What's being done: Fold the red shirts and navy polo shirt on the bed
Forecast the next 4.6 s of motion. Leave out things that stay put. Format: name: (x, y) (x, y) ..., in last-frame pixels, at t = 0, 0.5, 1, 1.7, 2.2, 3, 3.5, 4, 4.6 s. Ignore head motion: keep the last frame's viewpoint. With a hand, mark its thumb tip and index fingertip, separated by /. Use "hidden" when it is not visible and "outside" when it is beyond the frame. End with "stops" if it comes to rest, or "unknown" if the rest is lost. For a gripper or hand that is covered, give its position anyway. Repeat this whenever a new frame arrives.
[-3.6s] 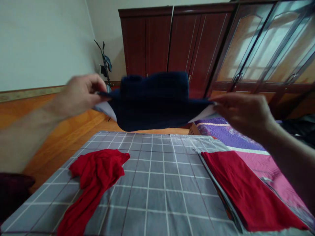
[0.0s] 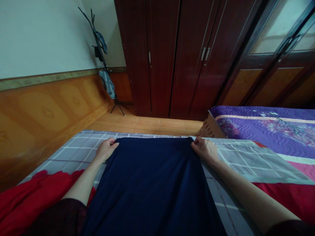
navy polo shirt: (154, 193) (155, 193) (156, 192) (160, 201) stops
left hand: (118, 143)/(117, 143) (118, 142)/(117, 143) (116, 147)/(113, 149) (131, 151)/(129, 140) unknown
right hand: (193, 142)/(195, 145) (171, 170)/(168, 154) (174, 158)/(176, 147) (176, 157)/(180, 144) (188, 182)/(188, 175) (174, 169)/(175, 153) (175, 157)/(179, 145) (176, 157)/(179, 145) (182, 189)/(185, 168)

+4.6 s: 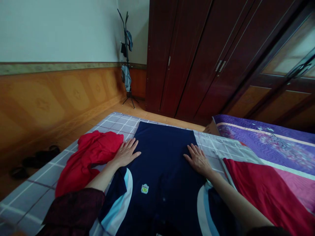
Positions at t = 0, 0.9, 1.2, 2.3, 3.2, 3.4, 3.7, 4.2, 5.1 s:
navy polo shirt: (165, 180) (165, 180) (156, 175) (156, 180) (153, 183) (152, 182) (154, 178) (157, 178) (163, 179)
right hand: (184, 156)/(187, 147) (210, 203)/(216, 191) (222, 218)/(224, 210) (211, 214)/(203, 197) (205, 184)/(204, 186) (205, 183)/(204, 185) (204, 184)/(203, 183) (202, 182)/(202, 183) (203, 181)/(202, 179)

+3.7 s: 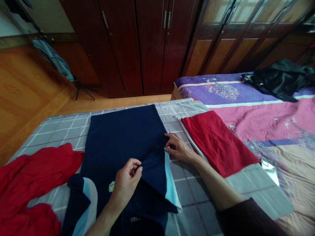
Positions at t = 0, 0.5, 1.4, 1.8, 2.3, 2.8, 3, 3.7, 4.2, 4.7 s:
navy polo shirt: (128, 164) (127, 165) (128, 166) (128, 170) (128, 170) (127, 163) (125, 163) (126, 161) (133, 157) (131, 159)
left hand: (142, 167)/(141, 166) (164, 196)/(173, 185) (162, 201)/(170, 199) (172, 211)/(178, 195) (106, 205)/(113, 186) (51, 217)/(58, 213) outside (89, 206)/(91, 203) outside/(83, 217) (96, 235)/(106, 212)
right hand: (166, 149)/(166, 149) (164, 148)/(165, 149) (165, 148)/(164, 146) (156, 159)/(152, 143) (149, 169)/(143, 153) outside/(77, 209) outside/(75, 210) (90, 175)/(94, 172) (102, 175)/(100, 168) (104, 168)/(100, 160)

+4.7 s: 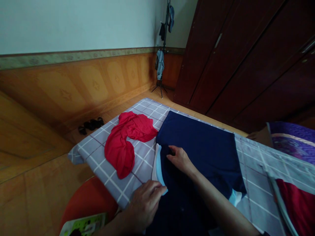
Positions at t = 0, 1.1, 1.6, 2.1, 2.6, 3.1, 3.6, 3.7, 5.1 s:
navy polo shirt: (197, 169) (195, 170) (195, 170) (187, 168) stops
left hand: (155, 196)/(167, 189) (162, 145)/(167, 141) (156, 145)/(158, 145) (167, 161)/(172, 154) (166, 169)/(173, 155) (169, 167)/(176, 156) (174, 133)/(174, 126) (172, 128)/(172, 123) (174, 122)/(174, 116)
right hand: (169, 155)/(167, 147) (178, 161)/(176, 148) (180, 164)/(177, 150) (212, 181)/(217, 170) (207, 184)/(216, 170) stops

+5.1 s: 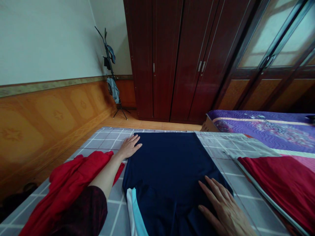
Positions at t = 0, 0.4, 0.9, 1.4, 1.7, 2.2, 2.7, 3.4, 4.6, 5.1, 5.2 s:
left hand: (141, 144)/(140, 137) (142, 143)/(140, 136) (148, 148)/(145, 138) unknown
right hand: (200, 206)/(198, 183) (200, 206)/(198, 182) (200, 206)/(198, 183) (200, 205)/(198, 182) (200, 206)/(198, 183) (207, 195)/(210, 176) (204, 194)/(208, 175) (205, 195)/(208, 176) (211, 201)/(211, 178) outside outside

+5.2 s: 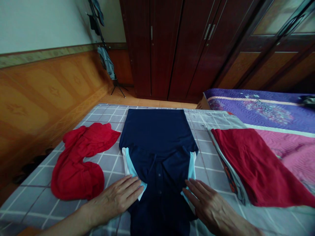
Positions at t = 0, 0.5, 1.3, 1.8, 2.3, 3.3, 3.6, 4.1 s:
navy polo shirt: (158, 161) (158, 165) (156, 142) (155, 140) (158, 163) (157, 159) (158, 158) (159, 156)
left hand: (129, 194)/(145, 190) (126, 193)/(140, 194) (134, 140)/(135, 141) (130, 158)/(133, 147) (131, 156)/(131, 145) (142, 161)/(145, 147) (120, 165)/(125, 162) (118, 179)/(119, 180)
right hand: (202, 201)/(182, 191) (196, 197)/(186, 197) (177, 132)/(179, 138) (191, 157)/(187, 149) (193, 161)/(192, 155) (169, 156)/(168, 142) (167, 160)/(168, 144) (167, 157)/(169, 143)

